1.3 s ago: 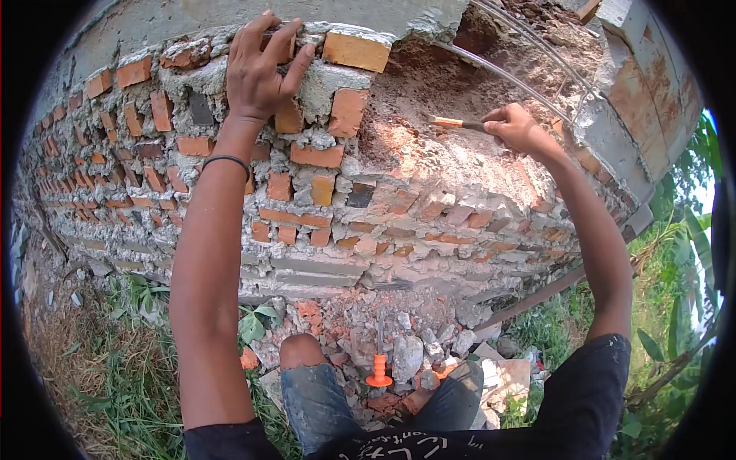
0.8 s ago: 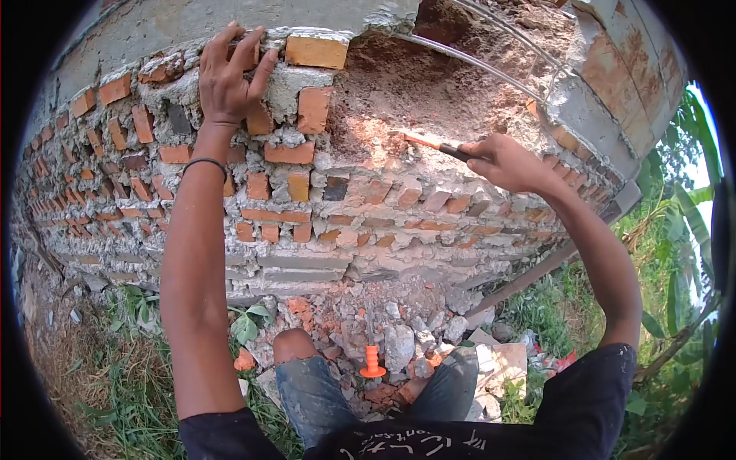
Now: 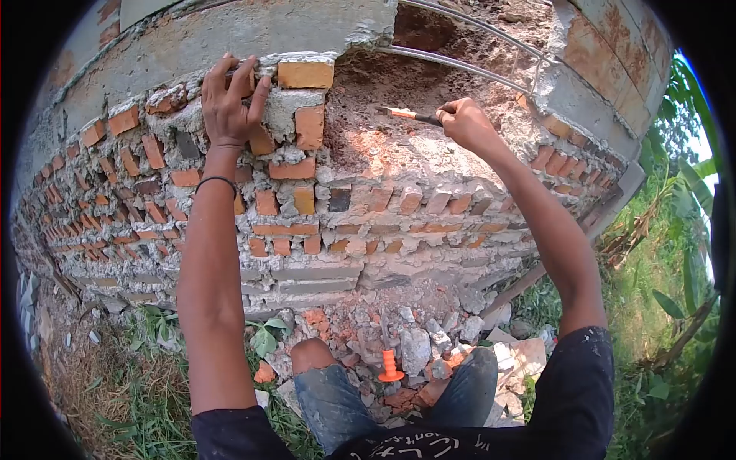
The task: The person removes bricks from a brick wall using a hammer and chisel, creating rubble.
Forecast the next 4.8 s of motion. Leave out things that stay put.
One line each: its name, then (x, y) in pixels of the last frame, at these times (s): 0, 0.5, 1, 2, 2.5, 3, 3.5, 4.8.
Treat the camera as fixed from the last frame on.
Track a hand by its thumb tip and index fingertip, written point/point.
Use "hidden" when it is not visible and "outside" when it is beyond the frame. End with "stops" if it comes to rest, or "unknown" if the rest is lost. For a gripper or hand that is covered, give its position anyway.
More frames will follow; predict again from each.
claw hammer with orange and black handle: (416, 116) (421, 136) (469, 177) (428, 357) (433, 361) (431, 360) (427, 357) (476, 346)
left hand: (264, 78)/(256, 57) (265, 78)/(256, 59) (267, 78)/(259, 57) (296, 122)/(276, 86) (327, 337)/(323, 338) (309, 377)/(322, 375) (336, 337)/(329, 339) (400, 362)/(389, 348)
right hand: (441, 115)/(442, 119) (443, 142)/(445, 141) (496, 209)/(491, 195) (424, 374)/(422, 378) (434, 372)/(427, 376) (432, 373)/(424, 374) (427, 369)/(422, 372) (471, 350)/(470, 353)

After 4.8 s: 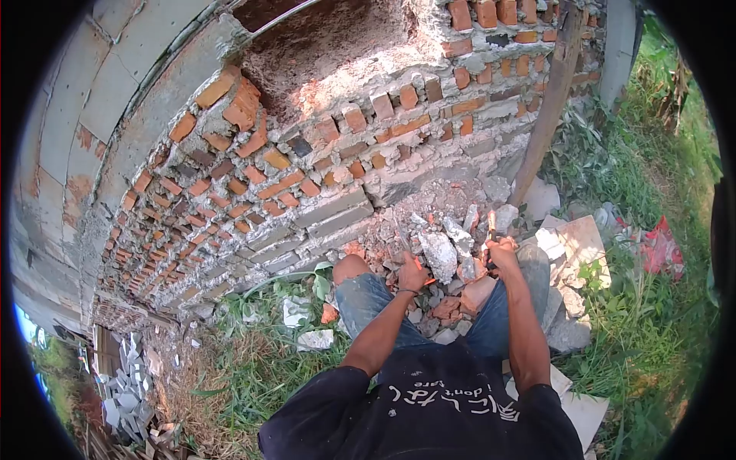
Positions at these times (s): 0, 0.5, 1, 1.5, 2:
claw hammer with orange and black handle: (492, 233) (491, 234) (491, 236) (493, 237) (487, 217)
chisel with orange grip and hand guard: (417, 268) (393, 164) (395, 95) (356, 70) (357, 86)
left hand: (422, 268)/(409, 256) (386, 171)/(389, 151) (400, 104)/(399, 82) (372, 68)/(374, 58) (378, 85)/(373, 76)

